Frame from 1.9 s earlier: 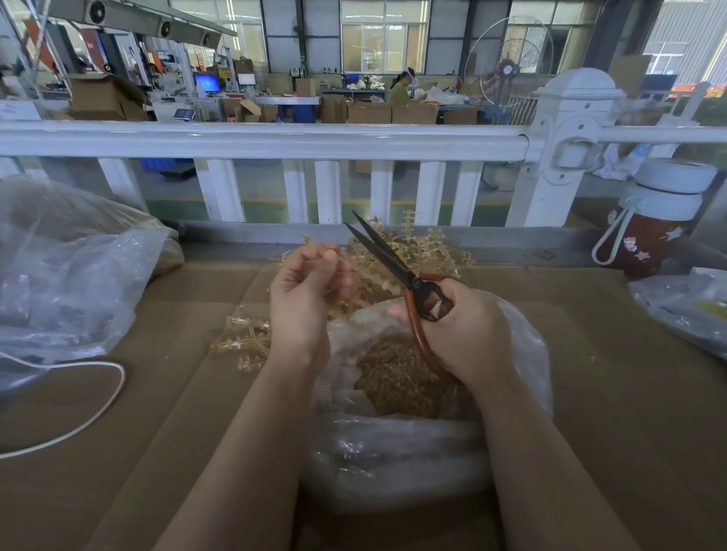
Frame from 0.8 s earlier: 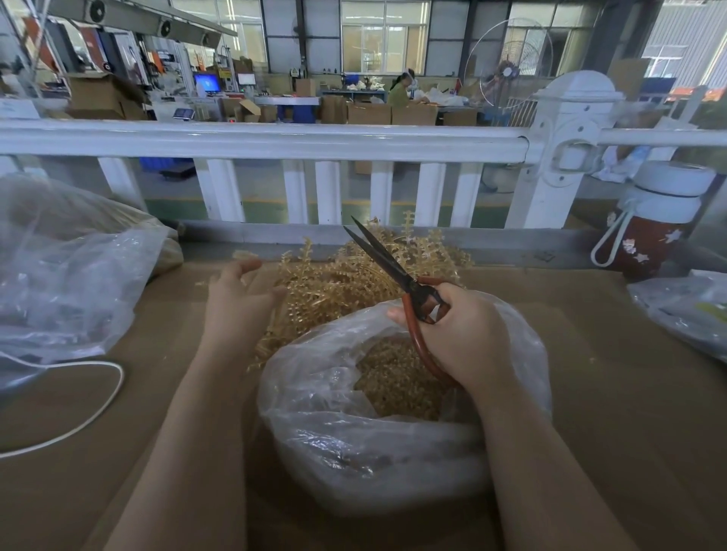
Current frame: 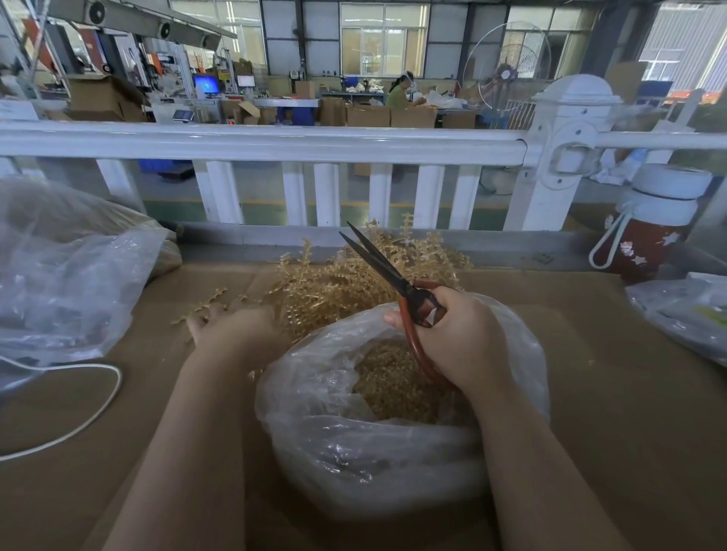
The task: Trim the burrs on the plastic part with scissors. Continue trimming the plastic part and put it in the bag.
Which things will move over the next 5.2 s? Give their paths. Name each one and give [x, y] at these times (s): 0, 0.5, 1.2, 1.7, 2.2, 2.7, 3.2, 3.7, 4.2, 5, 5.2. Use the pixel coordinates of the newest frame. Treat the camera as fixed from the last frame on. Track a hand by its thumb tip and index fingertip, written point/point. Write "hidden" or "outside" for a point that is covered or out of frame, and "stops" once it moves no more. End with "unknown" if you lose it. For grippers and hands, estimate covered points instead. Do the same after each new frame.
red-handled scissors: [411, 295] [412, 295] [442, 271] [468, 263] [464, 263] [468, 262] [465, 263] [460, 265] [459, 266] [442, 269] [425, 275]
gold plastic sprig: hidden [234, 275] [365, 270] [374, 283] [378, 278] [247, 263] [186, 276] [190, 296] [197, 303] [211, 317] [211, 317]
gold plastic sprig: hidden hidden hidden hidden hidden hidden hidden hidden hidden [371, 275] [388, 280]
left hand: [276, 320]/[264, 319] [223, 261]/[208, 265] [355, 244]/[361, 242] [360, 262]/[366, 251] [327, 241]/[378, 253] [228, 260]/[231, 250] [171, 281]/[162, 269] [208, 320]/[175, 305] [233, 305]/[216, 301] [363, 266]/[363, 266] [400, 285]/[399, 287]
right hand: [386, 312]/[408, 310] [386, 311]/[408, 307] [415, 281]/[407, 298] [441, 271]/[421, 289] [426, 285]/[425, 290] [435, 278]/[423, 291] [430, 281]/[427, 295] [425, 282]/[426, 298] [424, 283]/[422, 295] [408, 288]/[411, 297] [391, 296]/[401, 291]

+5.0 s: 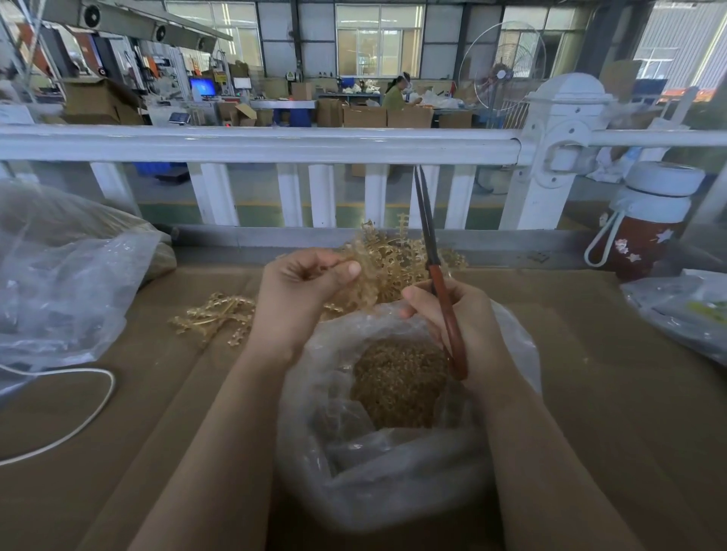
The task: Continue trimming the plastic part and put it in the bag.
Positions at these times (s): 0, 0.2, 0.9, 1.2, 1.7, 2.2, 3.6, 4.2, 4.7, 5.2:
red-handled scissors: [435, 269] [417, 276] [480, 260] [518, 258] [494, 254] [449, 260] [435, 268] [428, 264] [430, 262] [425, 269]
gold plastic sprig: [363, 276] [381, 281] [381, 276] [429, 268] [421, 276] [397, 287] [390, 311] [384, 316] [391, 325] [383, 320]
left hand: [356, 267]/[355, 267] [392, 286]/[391, 288] [310, 251]/[317, 261] [280, 249]/[293, 255] [403, 285]/[371, 245] [410, 314]/[404, 313] [416, 306]/[395, 299] [399, 342]/[390, 318] [415, 332]/[412, 328] [403, 314]/[399, 311]
right hand: [401, 289]/[404, 298] [384, 297]/[394, 292] [443, 281]/[439, 291] [469, 273]/[461, 281] [441, 275]/[447, 288] [410, 285]/[409, 291] [396, 294]/[401, 300] [390, 307]/[399, 291] [394, 298]/[403, 288] [391, 300]/[397, 299]

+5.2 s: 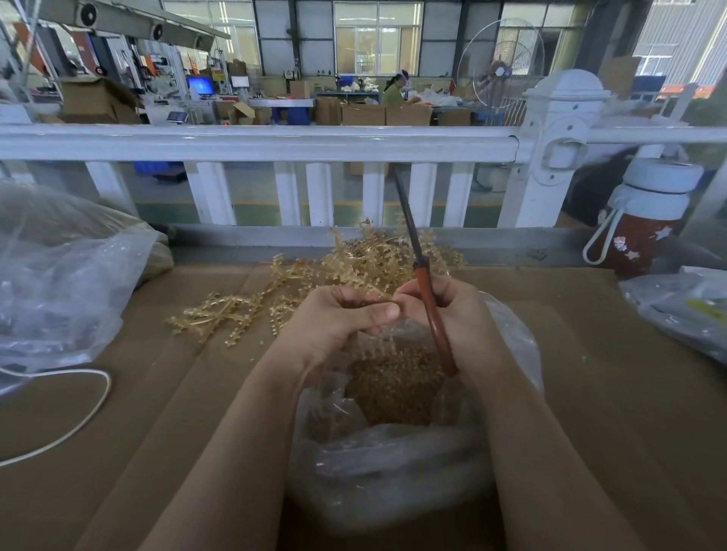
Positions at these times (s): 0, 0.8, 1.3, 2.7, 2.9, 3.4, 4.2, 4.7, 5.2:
red-handled scissors: [421, 267] [403, 301] [401, 300] [402, 302] [400, 302] [402, 301] [399, 302] [399, 300] [408, 289]
gold plastic sprig: [379, 318] [349, 286] [348, 283] [341, 278] [339, 279] [348, 281] [351, 283] stops
left hand: [400, 313]/[396, 310] [357, 284]/[357, 295] [356, 279]/[362, 288] [347, 278]/[353, 277] [345, 275]/[354, 279] [354, 285]/[350, 291] [354, 290]/[357, 290] [356, 288]/[360, 287] [355, 281]/[357, 283]
right hand: [388, 299]/[394, 298] [372, 333]/[399, 313] [371, 330]/[396, 307] [371, 327]/[393, 314] [372, 328]/[393, 316] [375, 323]/[396, 307] [371, 325]/[393, 308] [372, 327]/[393, 311] [381, 313]/[399, 313]

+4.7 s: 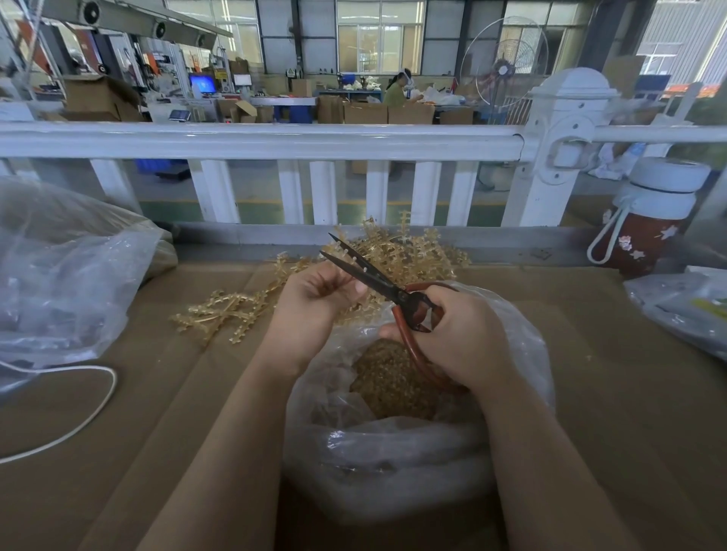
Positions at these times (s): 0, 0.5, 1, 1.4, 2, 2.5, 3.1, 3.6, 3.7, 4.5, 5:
red-handled scissors: [406, 299] [414, 288] [421, 275] [424, 276] [407, 295] [408, 296] [409, 296] [428, 271] [424, 270] [415, 275] [408, 282]
gold plastic sprig: [358, 279] [360, 284] [380, 304] [373, 305] [360, 290] [362, 288] [362, 287] [371, 300] [378, 303] [379, 295] [365, 290]
left hand: [362, 287]/[366, 286] [361, 280]/[364, 282] [387, 298]/[395, 296] [375, 279]/[378, 286] [357, 281]/[366, 279] [362, 277]/[371, 279] [362, 274]/[372, 278] [375, 287]/[377, 284] [382, 295]/[385, 291] [375, 278]/[378, 297] [356, 266]/[366, 280]
right hand: [379, 325]/[399, 310] [388, 311]/[405, 312] [396, 300]/[403, 300] [396, 299]/[405, 301] [377, 322]/[406, 305] [384, 315]/[411, 309] [386, 314]/[410, 309] [402, 290]/[415, 294] [400, 292]/[410, 294] [397, 299]/[404, 301] [377, 310]/[398, 296]

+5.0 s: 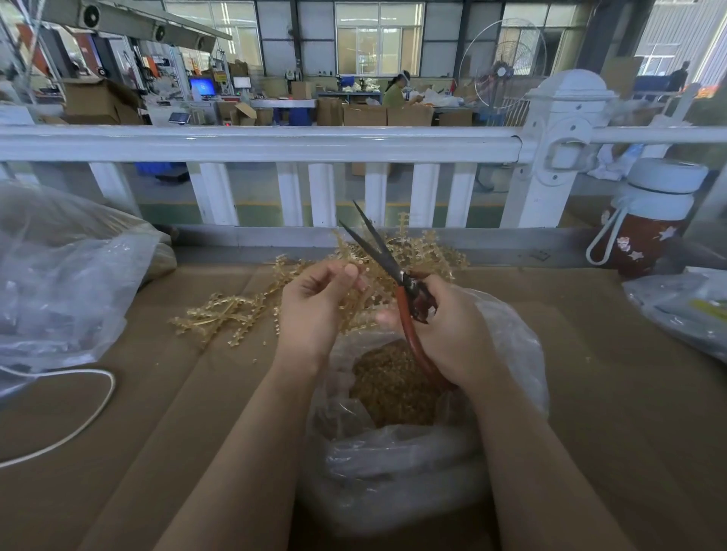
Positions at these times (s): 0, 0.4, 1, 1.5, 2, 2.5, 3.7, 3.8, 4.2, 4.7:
red-handled scissors: [406, 283] [398, 295] [399, 295] [400, 293] [399, 294] [401, 294] [404, 290] [410, 283] [409, 282] [461, 261]
gold plastic sprig: [362, 291] [352, 286] [352, 284] [355, 287] [356, 286] [356, 288] [359, 289] [360, 290] [372, 297] [383, 274]
left hand: [354, 267]/[364, 281] [342, 267]/[356, 275] [342, 268]/[359, 276] [353, 274]/[365, 286] [353, 272]/[367, 285] [353, 275]/[368, 281] [351, 269]/[361, 280] [349, 268]/[360, 279] [368, 272]/[372, 293] [365, 265]/[339, 258]
right hand: [374, 311]/[396, 297] [370, 322]/[395, 304] [368, 321]/[397, 306] [371, 320]/[401, 305] [371, 324]/[399, 312] [371, 322]/[395, 307] [374, 316]/[399, 315] [382, 305]/[400, 307] [383, 309]/[391, 302] [418, 280]/[428, 293]

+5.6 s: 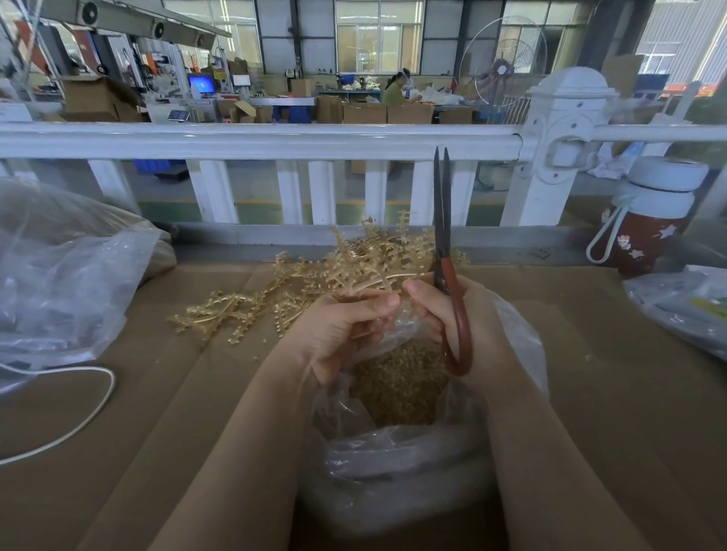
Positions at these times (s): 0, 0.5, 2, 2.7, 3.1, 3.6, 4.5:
red-handled scissors: [444, 265] [419, 268] [400, 293] [403, 292] [403, 292] [403, 292] [416, 271]
gold plastic sprig: [369, 283] [332, 260] [322, 251] [328, 252] [331, 255] [331, 255] [365, 281]
left hand: [402, 307]/[399, 306] [361, 274]/[360, 267] [350, 272]/[350, 266] [362, 279]/[363, 274] [365, 280]/[365, 279] [367, 283]/[362, 280] [397, 308]/[393, 298]
right hand: [405, 283]/[411, 295] [388, 293]/[405, 290] [373, 316]/[403, 307] [375, 315]/[406, 309] [376, 313]/[408, 311] [377, 314]/[407, 313] [393, 299]/[392, 303]

